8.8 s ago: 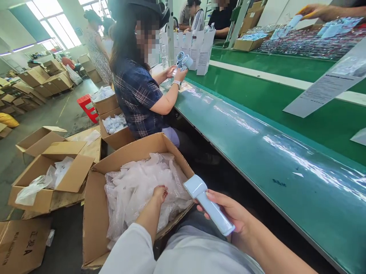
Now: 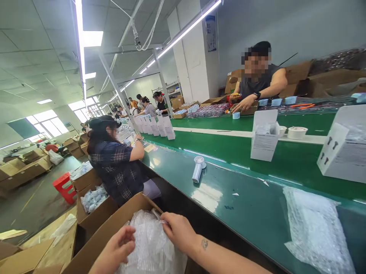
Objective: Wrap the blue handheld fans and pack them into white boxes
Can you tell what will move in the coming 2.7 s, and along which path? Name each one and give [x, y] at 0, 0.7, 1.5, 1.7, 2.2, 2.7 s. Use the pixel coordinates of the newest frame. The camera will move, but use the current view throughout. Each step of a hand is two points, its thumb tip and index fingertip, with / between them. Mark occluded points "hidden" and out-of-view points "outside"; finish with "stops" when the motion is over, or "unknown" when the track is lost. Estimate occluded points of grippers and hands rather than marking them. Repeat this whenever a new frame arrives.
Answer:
light blue handheld fan: [198, 170] [198, 170] [196, 170] [186, 212] [199, 257] [214, 265]
bubble wrap bag: [158, 228] [161, 210] [163, 222] [164, 219] [164, 221] [173, 220]
left hand: [142, 243]/[138, 234] [154, 222]/[152, 210] [153, 216]/[155, 214] [158, 214]/[161, 217] [171, 232]/[175, 235] [186, 257]/[194, 246]
right hand: [165, 225]/[159, 223] [163, 214]/[155, 209] [190, 169]/[194, 168] [185, 205]/[179, 199] [194, 249]/[185, 235] [203, 248]/[200, 236]

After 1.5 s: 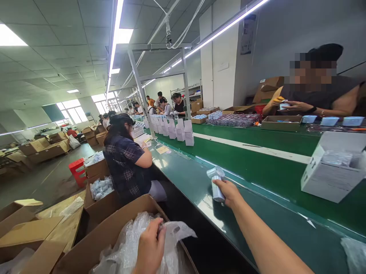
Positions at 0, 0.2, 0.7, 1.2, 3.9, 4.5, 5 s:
light blue handheld fan: [217, 186] [207, 236] outside outside [327, 266] [338, 273] [338, 273]
light blue handheld fan: hidden hidden hidden hidden [206, 184] [206, 183] [184, 242]
bubble wrap bag: [176, 237] [177, 234] [174, 237] [184, 238] [325, 269] [334, 273] [334, 273]
bubble wrap bag: hidden hidden hidden hidden [170, 253] [159, 246] [163, 251]
left hand: [164, 227]/[166, 224] [170, 226]/[172, 229] [185, 253]/[188, 257] outside [177, 269]/[171, 256] [149, 230]/[151, 231] unknown
right hand: [211, 182]/[214, 181] [206, 227]/[196, 216] outside/[199, 260] outside/[219, 267] [309, 254]/[307, 230] [200, 190]/[208, 182] [189, 253]/[184, 247]

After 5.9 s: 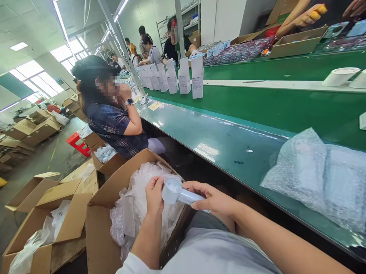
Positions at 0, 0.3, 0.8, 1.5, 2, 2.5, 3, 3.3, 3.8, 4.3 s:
light blue handheld fan: [182, 195] [191, 196] [196, 218] [202, 214] [204, 212] [209, 218] [207, 206] [210, 209] [217, 171] [224, 130]
bubble wrap bag: [171, 189] [173, 187] [178, 195] [180, 185] [180, 189] [182, 195] [187, 187] [196, 192] [216, 172] [221, 131]
left hand: [164, 177]/[164, 180] [166, 180]/[165, 180] [176, 187]/[175, 187] [176, 202]/[176, 201] [187, 210]/[191, 211] [201, 218]/[206, 214] [194, 212]/[199, 213] [200, 203]/[201, 201] [203, 153]/[201, 151] [211, 108]/[202, 108]
right hand: [194, 206]/[183, 190] [199, 203]/[187, 186] [189, 214]/[182, 200] [197, 202]/[195, 197] [200, 199]/[200, 191] [203, 206]/[197, 191] [204, 200]/[201, 198] [205, 202]/[207, 203] [234, 177]/[216, 154] [224, 154]/[213, 138]

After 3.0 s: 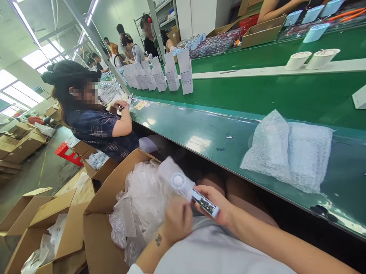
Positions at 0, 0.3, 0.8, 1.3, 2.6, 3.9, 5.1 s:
light blue handheld fan: [195, 195] [201, 198] [221, 162] [224, 83] [187, 99] outside outside
bubble wrap bag: [174, 180] [187, 184] [223, 165] [224, 82] [187, 98] outside outside
white product box: [186, 73] [186, 73] [186, 73] [186, 73] [206, 63] [345, 45] [362, 28]
left hand: [183, 202]/[187, 202] [187, 193]/[188, 191] [180, 146]/[179, 144] [181, 102]/[175, 104] [177, 117]/[176, 119] outside [289, 54]/[282, 59]
right hand: [191, 190]/[189, 189] [193, 191]/[194, 192] [208, 164]/[194, 145] [198, 144]/[187, 130] [210, 67]/[213, 66] [344, 49]/[323, 54] [316, 72]/[344, 40]

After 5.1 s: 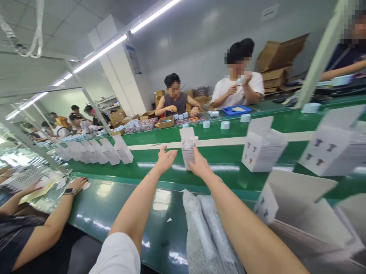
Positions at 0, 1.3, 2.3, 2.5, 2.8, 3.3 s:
light blue handheld fan: [198, 232] [185, 223] [147, 137] [150, 138] [164, 141] [163, 148]
bubble wrap bag: [198, 234] [185, 224] [146, 137] [149, 137] [165, 138] [163, 147]
white product box: [124, 151] [159, 154] [161, 158] stops
left hand: [174, 154]/[174, 154] [160, 150]/[155, 143] [138, 135]/[135, 133] [145, 134]/[141, 131] [164, 136]/[161, 132] [156, 145]/[157, 150]
right hand: [191, 162]/[192, 147] [182, 201]/[178, 187] [159, 148]/[159, 142] [162, 149]/[162, 143] [163, 149]/[164, 143] [162, 154]/[165, 142]

